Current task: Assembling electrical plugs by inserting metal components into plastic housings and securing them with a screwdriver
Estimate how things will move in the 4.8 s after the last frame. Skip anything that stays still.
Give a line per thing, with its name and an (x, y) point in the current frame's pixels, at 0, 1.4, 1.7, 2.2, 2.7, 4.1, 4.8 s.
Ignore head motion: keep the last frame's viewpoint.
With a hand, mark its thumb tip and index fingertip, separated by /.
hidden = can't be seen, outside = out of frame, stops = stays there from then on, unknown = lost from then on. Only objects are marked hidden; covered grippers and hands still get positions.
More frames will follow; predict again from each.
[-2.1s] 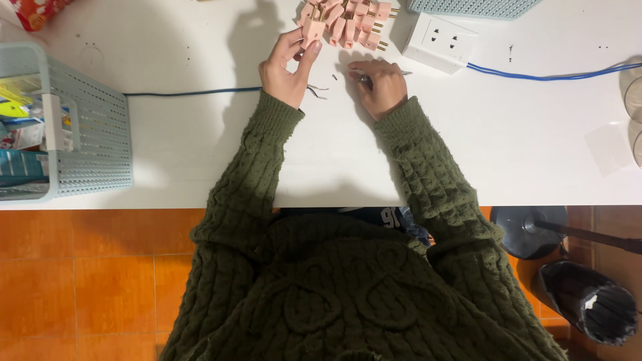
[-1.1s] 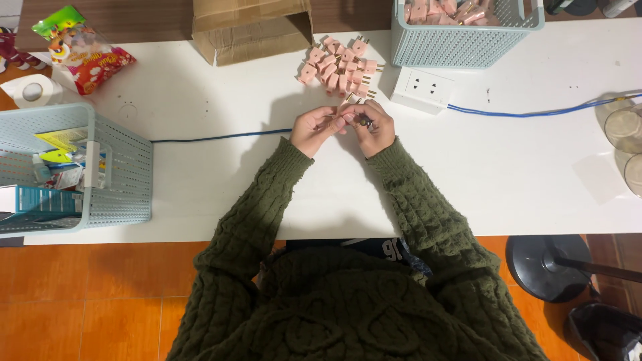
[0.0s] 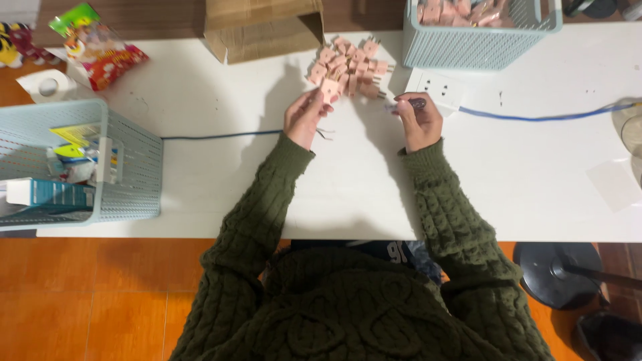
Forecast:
pink two-pin plug: (329, 91) (341, 102) stops
clear-handled screwdriver: (403, 104) (367, 116) stops
left hand: (322, 96)/(326, 89) (345, 113)/(336, 102) (345, 114)/(336, 103) (344, 113)/(336, 104) stops
right hand: (401, 101)/(398, 97) (365, 120)/(376, 114) (372, 112)/(369, 114) (373, 112)/(369, 114) (372, 112)/(370, 112) (368, 116)/(375, 111) (364, 119)/(368, 113)

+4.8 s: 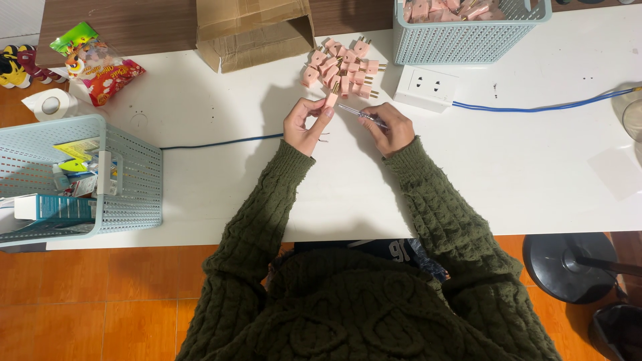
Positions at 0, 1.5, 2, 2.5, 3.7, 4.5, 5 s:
pink two-pin plug: (332, 100) (266, 60) hidden hidden hidden hidden hidden
left hand: (333, 111)/(326, 104) (258, 91)/(240, 75) (248, 98)/(235, 82) (277, 105)/(276, 105) (330, 130)/(327, 133) (331, 126)/(328, 133) (328, 121)/(323, 130)
right hand: (358, 119)/(362, 112) (268, 65)/(272, 54) unknown

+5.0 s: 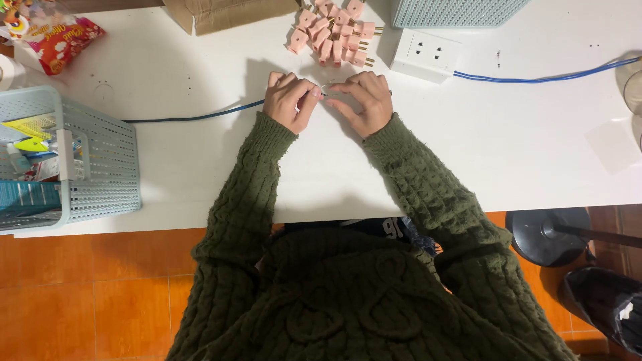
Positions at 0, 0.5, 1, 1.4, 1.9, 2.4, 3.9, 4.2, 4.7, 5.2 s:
clear-handled screwdriver: (363, 90) (364, 90) (364, 89) (364, 89) (363, 89) (363, 90) (362, 90) (362, 91) (362, 88) (380, 73)
blue cable with stripped ends: (227, 110) (227, 113) (226, 113) (229, 107) (229, 109) (230, 110) (232, 110) (231, 111) (221, 107) (215, 97)
left hand: (318, 89)/(313, 100) (318, 90)/(315, 100) (314, 89)/(315, 96) (315, 87)/(314, 94) (322, 95)/(321, 102) (323, 97)/(320, 103) (324, 98)/(322, 103) (325, 100)/(323, 104) (298, 85)/(301, 93) (322, 64)/(315, 51)
right hand: (325, 100)/(331, 88) (325, 99)/(330, 97) (331, 95)/(332, 93) (330, 96)/(332, 92) (333, 91)/(334, 89) (336, 91)/(336, 91) (335, 91)/(338, 91) (329, 97)/(334, 92) (349, 86)/(358, 77) (380, 69)/(380, 72)

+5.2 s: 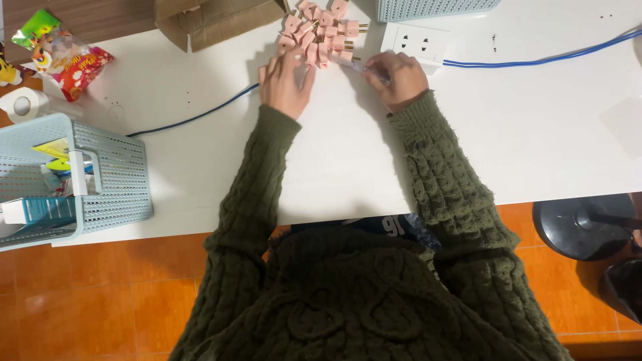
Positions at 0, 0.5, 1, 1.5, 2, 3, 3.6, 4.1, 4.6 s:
clear-handled screwdriver: (367, 71) (380, 60) (350, 77) (330, 101) (316, 109) (325, 106) stops
pink two-pin plug body: hidden (316, 94) (323, 114) (326, 118) (324, 122) (330, 119) stops
left hand: (309, 68)/(301, 56) (310, 100)/(315, 87) (326, 123)/(322, 103) (331, 122)/(323, 113) (331, 129)/(320, 119) (334, 130)/(322, 117) stops
right hand: (367, 67)/(367, 70) (375, 57)/(375, 46) (354, 76)/(354, 51) (329, 104)/(332, 89) (312, 113)/(311, 96) (323, 109)/(316, 91) (324, 108)/(317, 86) stops

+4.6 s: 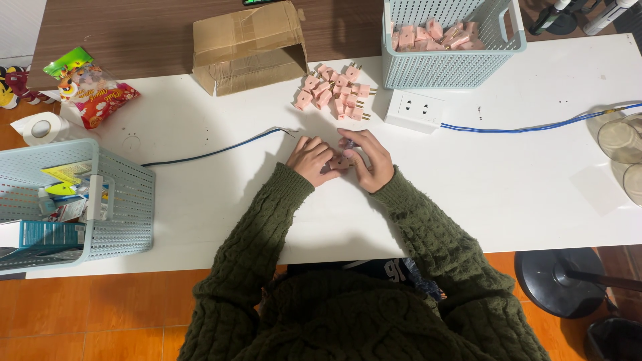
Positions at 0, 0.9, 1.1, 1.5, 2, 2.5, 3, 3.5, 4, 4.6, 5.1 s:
clear-handled screwdriver: (345, 147) (345, 150) (344, 151) (344, 151) (347, 142) (375, 126) (375, 143) (370, 147) (369, 161) (372, 165) (352, 145)
pink two-pin plug body: (339, 162) (339, 163) (338, 164) (338, 163) (340, 162) (340, 161) (338, 162) (331, 156) (302, 140) (289, 129) (290, 131)
left hand: (341, 171)/(332, 159) (341, 171)/(333, 159) (343, 171)/(333, 158) (342, 172)/(331, 159) (341, 170)/(330, 161) (339, 159)/(341, 151) (334, 152)/(343, 144) (324, 145)/(334, 136) (292, 125)/(304, 119) (275, 121)/(286, 110) (278, 120)/(288, 111)
right hand: (345, 150)/(340, 131) (341, 152)/(339, 133) (339, 153)/(337, 135) (339, 154)/(337, 136) (348, 148)/(345, 127) (375, 130)/(375, 106) (359, 137)/(361, 118) (350, 142)/(350, 139) (348, 155)/(346, 154) (339, 168)/(333, 164) (324, 147)/(320, 142)

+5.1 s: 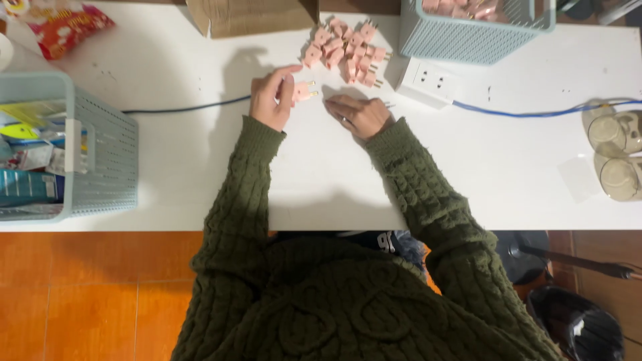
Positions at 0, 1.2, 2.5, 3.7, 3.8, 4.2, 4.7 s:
clear-handled screwdriver: (363, 113) (366, 133) (394, 88) (367, 111) (367, 111) (366, 113) (365, 119)
pink two-pin plug body: (303, 91) (339, 132) stops
pink plug cover half: hidden (351, 133) (390, 114) stops
left hand: (291, 77)/(302, 68) (338, 146)/(343, 112) (346, 141)/(344, 129) (349, 134)/(340, 127) (349, 134)/(340, 128) (348, 138)/(336, 130) (348, 137)/(339, 125)
right hand: (334, 112)/(329, 106) (340, 144)/(344, 126) (388, 95)/(396, 71) (364, 111)/(370, 93) (363, 111)/(369, 93) (369, 113)/(369, 88) (360, 121)/(362, 99)

